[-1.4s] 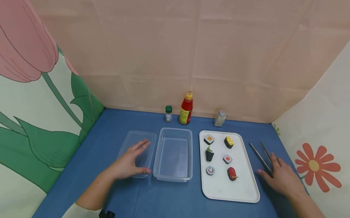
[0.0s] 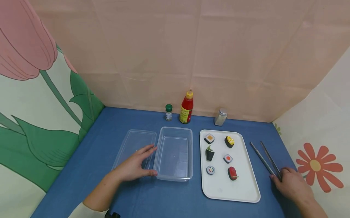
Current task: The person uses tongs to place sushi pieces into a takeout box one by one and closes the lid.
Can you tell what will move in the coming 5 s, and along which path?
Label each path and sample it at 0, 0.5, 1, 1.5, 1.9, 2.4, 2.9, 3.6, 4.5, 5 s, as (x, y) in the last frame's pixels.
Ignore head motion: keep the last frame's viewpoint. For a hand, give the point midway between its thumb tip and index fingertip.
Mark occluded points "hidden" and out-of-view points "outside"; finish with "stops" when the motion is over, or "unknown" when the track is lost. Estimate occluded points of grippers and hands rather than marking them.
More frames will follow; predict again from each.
metal tongs: (267, 161) (267, 161) (267, 159) (267, 157) (266, 155) (260, 153) (255, 153) (245, 152) (233, 151) (232, 152)
right hand: (274, 177) (275, 176) (277, 172) (276, 169) (274, 166) (267, 165) (260, 163) (250, 161) (239, 159) (236, 159)

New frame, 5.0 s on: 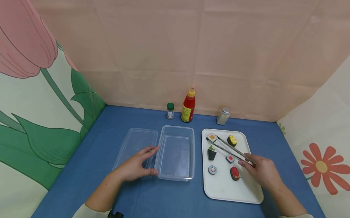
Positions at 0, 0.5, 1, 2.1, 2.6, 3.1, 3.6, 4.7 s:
metal tongs: (235, 152) (234, 152) (234, 151) (231, 151) (228, 150) (220, 149) (213, 150) (201, 147)
square sushi roll with orange center: (212, 137) (211, 138) (210, 137) (204, 135) (200, 134) (192, 134) (186, 137) (175, 139)
right hand: (239, 159) (239, 158) (239, 158) (236, 158) (233, 157) (226, 156) (219, 156) (206, 153)

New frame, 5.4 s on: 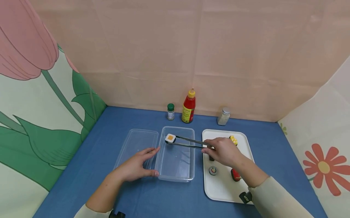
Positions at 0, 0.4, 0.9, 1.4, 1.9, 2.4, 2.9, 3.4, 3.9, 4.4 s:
metal tongs: (194, 144) (191, 141) (190, 140) (189, 140) (189, 141) (192, 142) (199, 144) (206, 147) (215, 149) (228, 153)
right hand: (200, 148) (198, 145) (195, 144) (194, 143) (194, 144) (198, 146) (207, 148) (213, 152) (223, 156) (235, 160)

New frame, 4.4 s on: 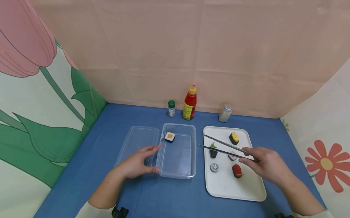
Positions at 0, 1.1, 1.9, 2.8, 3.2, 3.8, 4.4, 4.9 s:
metal tongs: (230, 150) (242, 158) (242, 159) (239, 155) (238, 152) (233, 149) (223, 147) (214, 147)
cone-shaped sushi with green top: (213, 151) (213, 151) (213, 150) (210, 146) (209, 142) (203, 140) (193, 139) (185, 141)
right hand: (237, 157) (251, 165) (252, 165) (249, 162) (249, 159) (243, 157) (234, 154) (223, 153)

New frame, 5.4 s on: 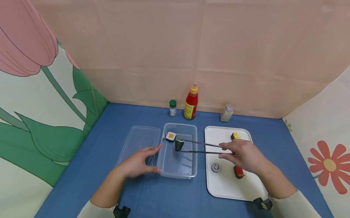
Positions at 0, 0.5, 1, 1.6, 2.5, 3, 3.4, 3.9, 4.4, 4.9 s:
metal tongs: (207, 148) (200, 150) (194, 150) (190, 149) (198, 152) (205, 154) (213, 154) (222, 155) (232, 159) (241, 164)
cone-shaped sushi with green top: (179, 144) (174, 147) (169, 149) stops
right hand: (217, 153) (210, 153) (202, 153) (198, 152) (207, 155) (215, 158) (222, 159) (231, 162) (241, 167) (250, 172)

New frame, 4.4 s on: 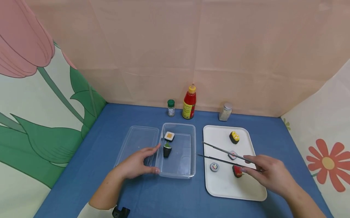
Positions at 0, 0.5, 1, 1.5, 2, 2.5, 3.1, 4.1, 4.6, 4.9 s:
metal tongs: (231, 158) (240, 164) (243, 172) (245, 175) (245, 175) (244, 172) (239, 165) (226, 159) (216, 158) (210, 158)
round white sushi roll: (214, 167) (214, 167) (214, 167) (214, 167) (214, 166) (212, 163) (207, 156) (194, 153) (185, 154) (180, 155)
right hand: (239, 166) (249, 172) (251, 178) (253, 181) (255, 182) (253, 179) (249, 172) (235, 165) (224, 163) (220, 162)

